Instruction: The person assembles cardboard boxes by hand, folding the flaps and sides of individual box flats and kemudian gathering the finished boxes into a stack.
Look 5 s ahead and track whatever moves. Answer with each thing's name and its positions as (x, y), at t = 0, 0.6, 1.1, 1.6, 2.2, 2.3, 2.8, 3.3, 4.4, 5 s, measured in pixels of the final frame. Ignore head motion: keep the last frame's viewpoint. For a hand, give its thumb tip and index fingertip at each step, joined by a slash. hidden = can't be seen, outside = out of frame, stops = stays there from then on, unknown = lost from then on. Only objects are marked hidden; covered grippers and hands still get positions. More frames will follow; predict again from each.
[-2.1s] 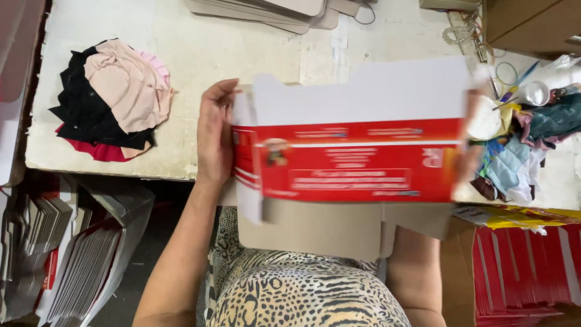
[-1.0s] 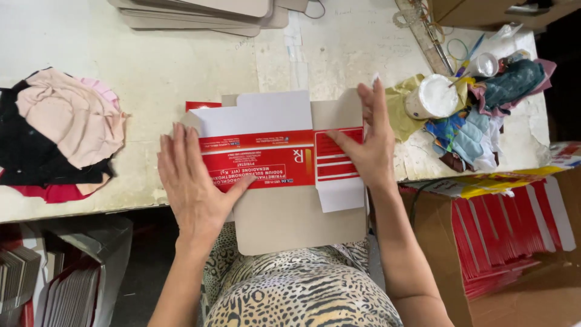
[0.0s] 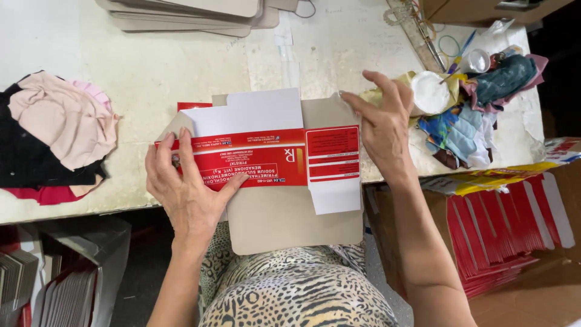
red and white cardboard box: (271, 168) (269, 168) (267, 173) (258, 177) (264, 196) (266, 203) (279, 206) (259, 180) stops
red and white cardboard box: hidden hidden hidden hidden hidden hidden hidden hidden (215, 12) (237, 144)
left hand: (247, 179)/(185, 136) (246, 178)/(192, 151) (244, 179)/(196, 169) (239, 143)/(246, 92) (273, 192)/(258, 184) (279, 204)/(264, 201) (293, 192)/(277, 187) (240, 145)/(236, 124) (274, 169)/(241, 115) (267, 163)/(242, 127)
right hand: (363, 108)/(345, 97) (368, 106)/(363, 114) (221, 134)/(178, 118) (324, 147)/(371, 109) (312, 179)/(302, 107) (300, 165)/(279, 86) (298, 154)/(269, 86) (307, 124)/(306, 87) (224, 33)/(243, 5) (296, 191)/(269, 150)

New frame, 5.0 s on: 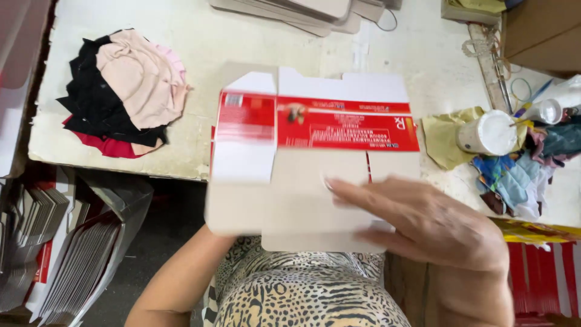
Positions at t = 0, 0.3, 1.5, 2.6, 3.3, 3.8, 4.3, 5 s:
red and white cardboard box: (313, 145) (308, 158) (385, 190) (316, 168) (325, 167) (328, 170) stops
left hand: (323, 167)/(304, 126) (306, 149)/(295, 110) (258, 132)/(278, 111) (262, 134)/(228, 75) (313, 173)/(262, 111) (313, 179)/(267, 119) stops
right hand: (362, 203)/(344, 157) (427, 134)/(491, 100) (456, 174)/(502, 120) (377, 151)/(439, 118) (397, 138)/(455, 101) (543, 152)/(522, 136) (442, 145)/(428, 135) (435, 140)/(433, 138)

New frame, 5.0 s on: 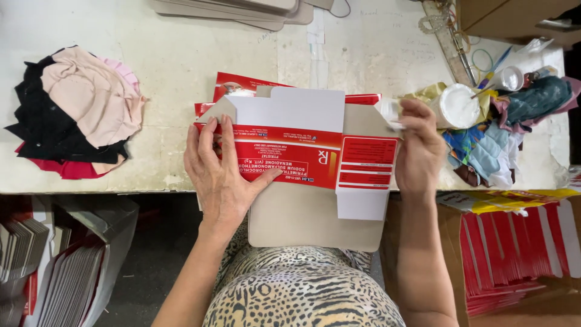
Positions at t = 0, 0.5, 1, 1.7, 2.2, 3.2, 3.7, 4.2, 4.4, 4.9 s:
red and white cardboard box: (298, 165) (296, 168) (289, 168) (296, 183) (302, 197) (281, 172) (278, 176) stops
red and white cardboard box: hidden hidden hidden hidden hidden hidden outside (251, 80) (281, 130) (360, 156)
left hand: (282, 172)/(224, 120) (280, 171)/(230, 150) (278, 177)/(241, 141) (314, 170)/(297, 157) (330, 208)/(306, 212) (292, 158)/(283, 107) (296, 158)/(275, 104) (291, 157)/(265, 124) (277, 151)/(260, 122) (206, 116)/(189, 82)
right hand: (402, 121)/(398, 119) (265, 127)/(237, 113) (370, 129)/(379, 106) (334, 190)/(357, 116) (311, 146)/(278, 76) (338, 123)/(328, 82) (269, 23)/outside (310, 144)/(284, 90) (375, 153)/(402, 78) (480, 132)/(557, 82)

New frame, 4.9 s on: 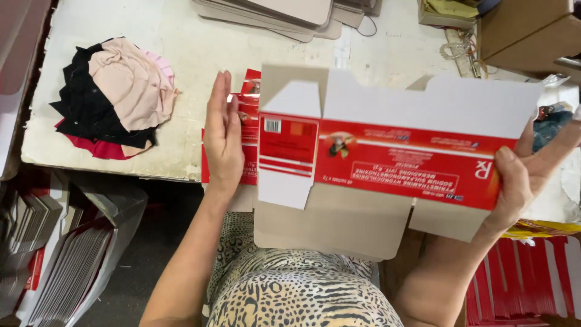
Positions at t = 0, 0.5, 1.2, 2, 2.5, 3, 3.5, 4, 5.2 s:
red and white cardboard box: (381, 165) (315, 173) (303, 166) (315, 164) (312, 164) (314, 165) (310, 167) (312, 167) (337, 199)
left hand: (245, 111)/(234, 79) (228, 133)/(257, 111) (249, 138)/(229, 97) (289, 166)/(247, 116) (288, 165)/(244, 117) (287, 167)/(246, 117) (286, 163)/(247, 138) (283, 164)/(241, 138) (359, 214)/(338, 209)
right hand: (503, 152)/(578, 113) (381, 161)/(430, 116) (351, 140)/(412, 103) (499, 150)/(479, 131) (428, 127)/(427, 115) (424, 125)/(416, 115) (382, 119)/(373, 111) (308, 134)/(264, 125) (359, 154)/(368, 69)

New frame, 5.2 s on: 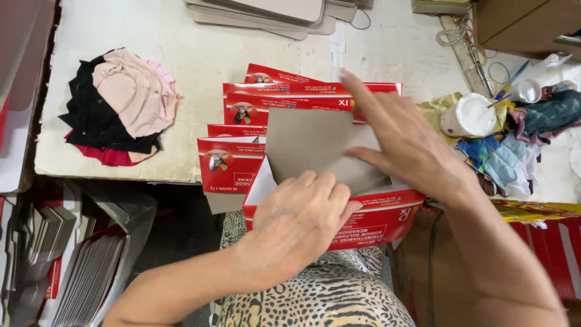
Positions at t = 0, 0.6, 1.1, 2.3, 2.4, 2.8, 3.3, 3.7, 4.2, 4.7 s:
red and white cardboard box: (331, 195) (324, 195) (300, 174) (305, 175) (304, 176) (305, 181) (309, 178) (307, 166) stops
left hand: (353, 209)/(333, 205) (336, 184)/(321, 181) (310, 176)/(297, 139) (319, 178)/(319, 143) (319, 182)/(318, 147) (370, 144)/(369, 136) (384, 158)/(371, 150) (309, 131)/(306, 97) (315, 146)/(295, 98) (314, 145)/(293, 98)
right hand: (351, 150)/(351, 68) (406, 142)/(406, 79) (372, 119)/(404, 88) (370, 157)/(403, 118) (387, 157)/(434, 113) (373, 180)/(443, 134) (378, 178)/(460, 128) (383, 125)/(426, 94) (284, 33)/outside (321, 2)/outside

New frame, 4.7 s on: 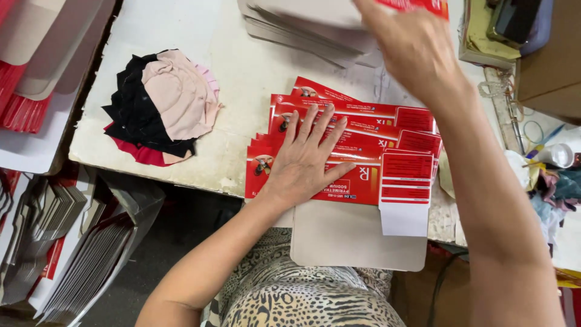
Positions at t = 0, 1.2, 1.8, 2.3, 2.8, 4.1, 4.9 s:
red and white cardboard box: (350, 14) (413, 204) (380, 191) (338, 182) (349, 184) (348, 184) (353, 183)
left hand: (352, 168)/(340, 118) (295, 132)/(301, 104) (295, 146)/(315, 112) (275, 143)/(268, 110) (318, 185)/(284, 128) (318, 186)/(292, 131) (319, 182)/(284, 153)
right hand: (391, 28)/outside (533, 204)/outside (514, 179)/(496, 126) (384, 169)/(450, 136) (404, 167)/(479, 132) (470, 163)/(463, 154) (323, 140)/(289, 119)

